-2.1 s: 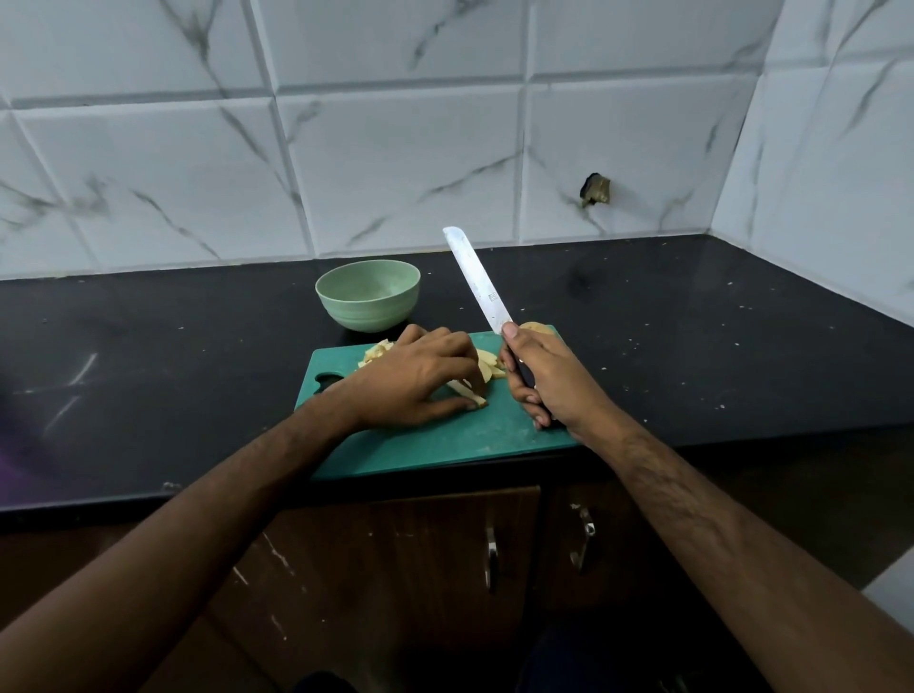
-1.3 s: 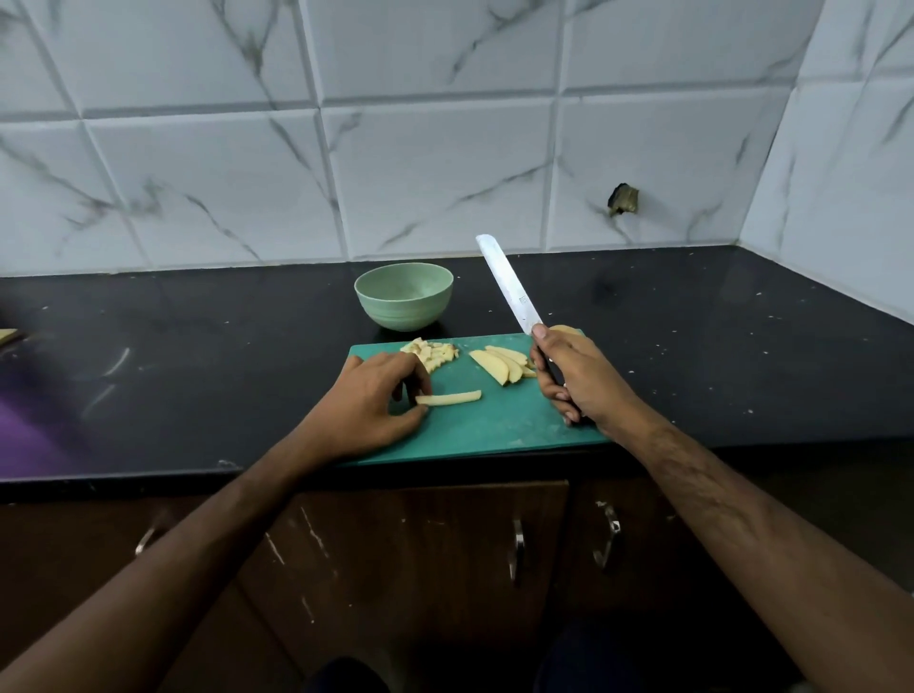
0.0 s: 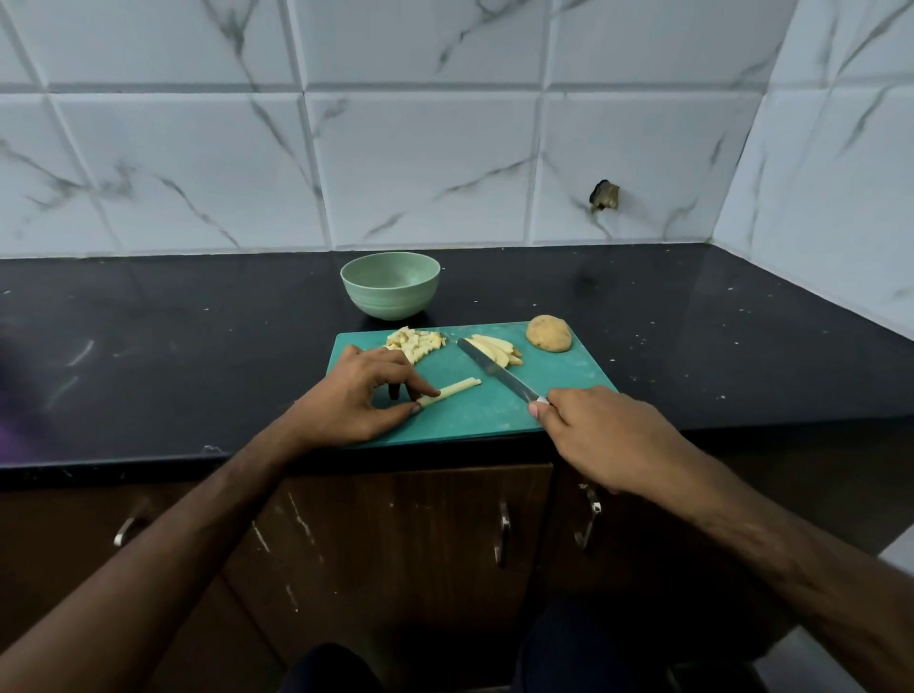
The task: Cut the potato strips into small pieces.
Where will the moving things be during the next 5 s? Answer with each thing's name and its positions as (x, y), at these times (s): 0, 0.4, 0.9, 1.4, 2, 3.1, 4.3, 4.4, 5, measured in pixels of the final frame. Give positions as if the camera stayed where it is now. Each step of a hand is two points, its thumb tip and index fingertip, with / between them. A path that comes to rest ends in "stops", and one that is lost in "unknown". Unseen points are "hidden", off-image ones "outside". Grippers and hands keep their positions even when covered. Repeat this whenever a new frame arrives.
knife with black handle: (518, 387) (512, 407) (508, 404) (505, 389) (496, 407) (479, 410) (464, 415) (462, 411) (461, 407)
long thin potato strip: (448, 390) (446, 391) (444, 392) (443, 392) (442, 393) (438, 394) (431, 398) stops
right hand: (527, 397)/(552, 431) (519, 417)/(546, 451) (515, 412)/(542, 444) (515, 398)/(542, 430) (504, 417)/(530, 447) (486, 420)/(509, 449) (469, 425)/(495, 454) (470, 418)/(493, 447) (467, 414)/(492, 441)

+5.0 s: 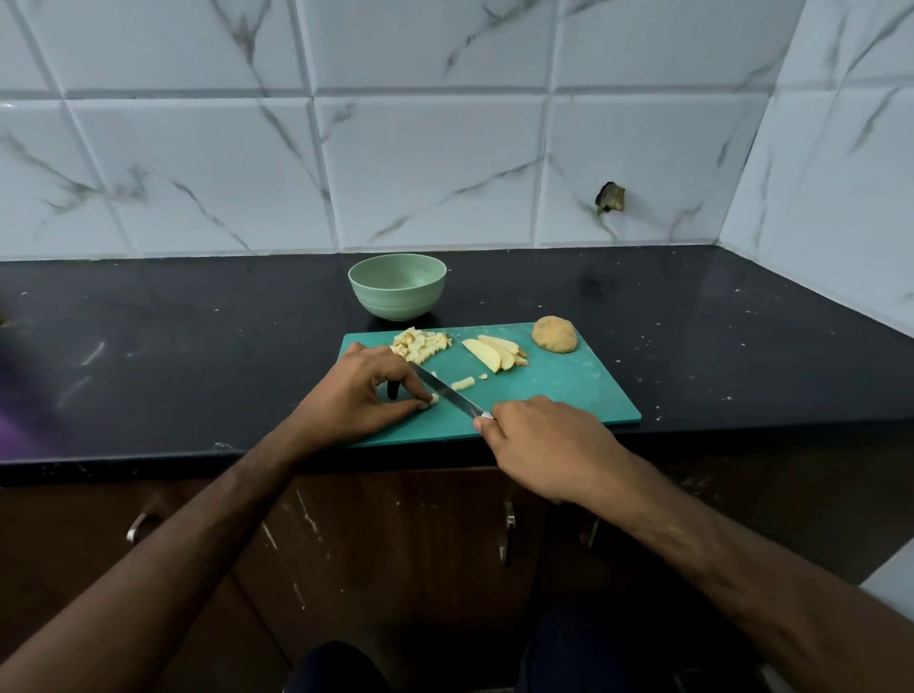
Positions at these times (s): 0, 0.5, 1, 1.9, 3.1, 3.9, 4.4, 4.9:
knife with black handle: (467, 406) (464, 422) (487, 431) (533, 303) (528, 301) (529, 302) (521, 348) (505, 396)
long thin potato strip: (434, 397) (434, 398) (443, 393) (449, 385) hidden hidden hidden hidden
potato slice with peel edge: (483, 354) (483, 354) (483, 354) (483, 354) (483, 354) (482, 382) (477, 386) (474, 387)
left hand: (428, 405)/(430, 398) (426, 406)/(428, 398) (431, 400)/(445, 394) (462, 392)/(476, 366) (464, 350)/(484, 333) (475, 373)/(467, 371) (465, 386)/(467, 369) (465, 389)/(458, 374)
right hand: (474, 413)/(498, 440) (467, 430)/(493, 456) (490, 443)/(522, 468) (539, 311)/(541, 351) (538, 315)/(540, 352) (538, 314)/(540, 351) (528, 351)/(546, 392) (510, 406)/(538, 441)

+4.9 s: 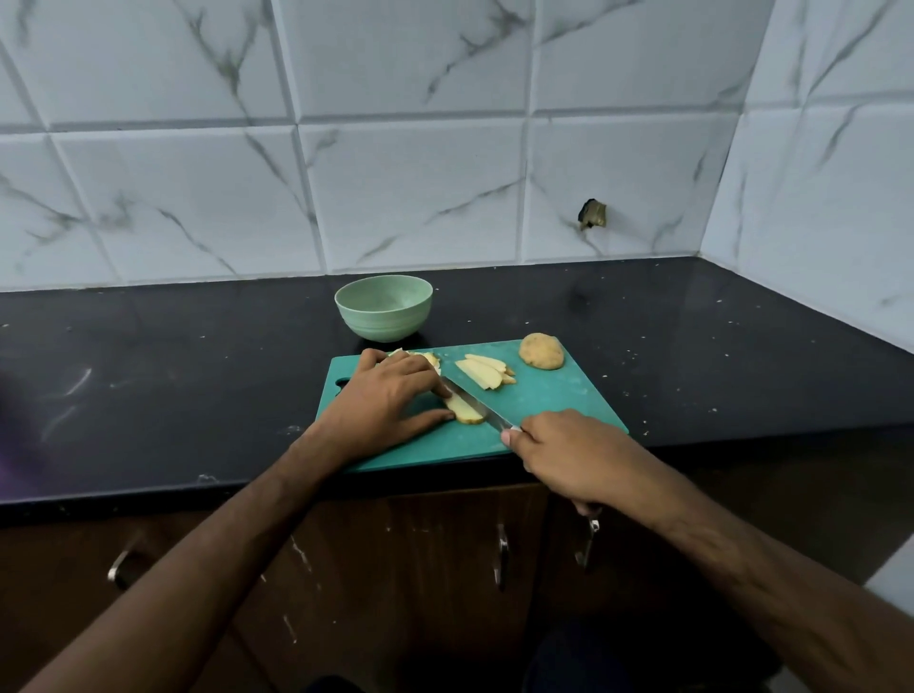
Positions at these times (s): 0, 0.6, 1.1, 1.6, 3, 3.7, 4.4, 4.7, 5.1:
knife with black handle: (493, 417) (488, 429) (491, 431) (490, 426) (514, 423) (507, 427) (496, 431) (484, 418) (484, 435)
left hand: (453, 411)/(447, 396) (451, 412)/(441, 401) (447, 405)/(446, 386) (445, 409)/(446, 393) (438, 414)/(443, 409) (438, 415)/(444, 411) (434, 418)/(440, 413) stops
right hand: (498, 427)/(528, 462) (491, 437)/(513, 452) (491, 441)/(510, 455) (491, 438)/(514, 462) (520, 427)/(553, 460) (514, 434)/(546, 463) (500, 442)/(527, 465) (489, 424)/(518, 450) (490, 445)/(518, 469)

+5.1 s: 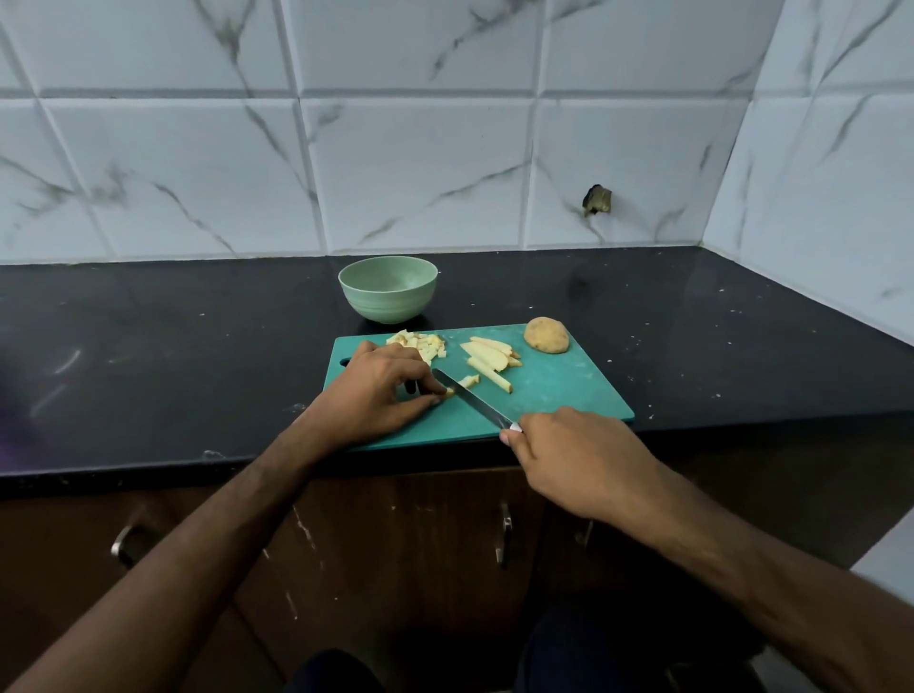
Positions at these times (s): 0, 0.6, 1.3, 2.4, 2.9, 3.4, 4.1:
knife with black handle: (493, 414) (490, 414) (478, 420) (471, 387) (527, 301) stops
left hand: (441, 398)/(442, 393) (438, 397)/(424, 395) (434, 395)/(419, 395) (434, 399)/(415, 398) (448, 396)/(483, 384) (451, 359)/(442, 357) (471, 375)/(468, 368)
right hand: (499, 424)/(525, 448) (494, 423)/(520, 449) (480, 430)/(507, 456) (477, 396)/(503, 431) (535, 311)/(539, 351) stops

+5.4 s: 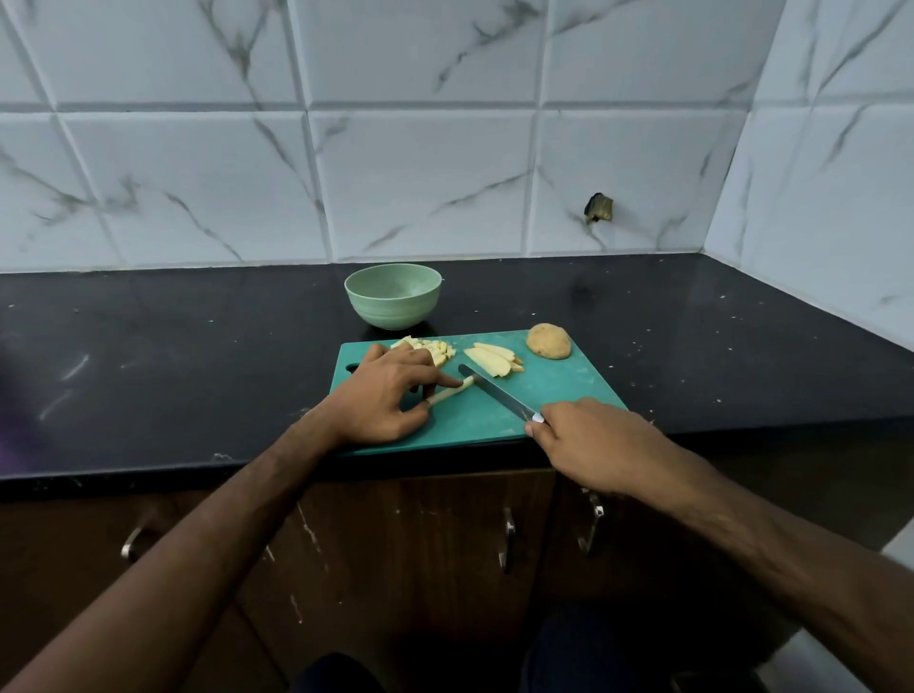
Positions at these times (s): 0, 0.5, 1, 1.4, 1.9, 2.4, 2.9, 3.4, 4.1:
knife with black handle: (520, 409) (525, 410) (521, 402) (510, 399) (497, 406) (497, 416) (505, 418) (500, 405) (494, 421)
left hand: (430, 404)/(457, 387) (431, 403)/(457, 387) (431, 403)/(449, 391) (432, 405)/(447, 393) (431, 405)/(444, 394) (432, 403)/(437, 395) stops
right hand: (525, 418)/(554, 445) (532, 419)/(562, 445) (525, 410)/(557, 438) (514, 406)/(539, 433) (504, 413)/(530, 438) (502, 426)/(525, 449) (509, 425)/(538, 454) (505, 415)/(534, 443) (497, 430)/(523, 455)

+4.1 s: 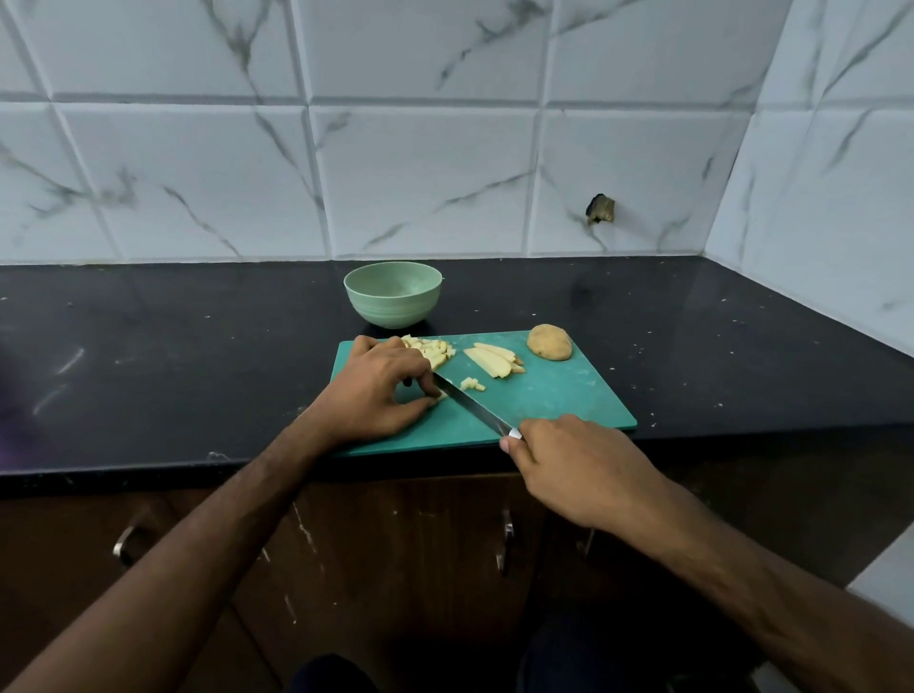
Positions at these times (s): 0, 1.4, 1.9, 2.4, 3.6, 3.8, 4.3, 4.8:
knife with black handle: (494, 423) (526, 310) (528, 302) (528, 302) (530, 303) (529, 305) (532, 384) (521, 422)
straight potato strip: (441, 397) (459, 387) hidden hidden hidden hidden hidden hidden
tapered potato slice: (488, 363) (488, 363) (488, 363) (491, 361) (475, 395) stops
left hand: (438, 399)/(432, 397) (450, 387)/(465, 373) (453, 369)/(450, 366) (489, 356)/(478, 335) (465, 349)/(445, 357) (455, 378)/(464, 372) (467, 388)/(461, 380) (464, 387)/(455, 384)
right hand: (497, 432)/(524, 458) (535, 324)/(548, 358) (534, 319)/(542, 353) (535, 319)/(541, 352) (535, 318)/(541, 352) (533, 320)/(541, 353) (536, 389)/(559, 424) (523, 430)/(546, 450)

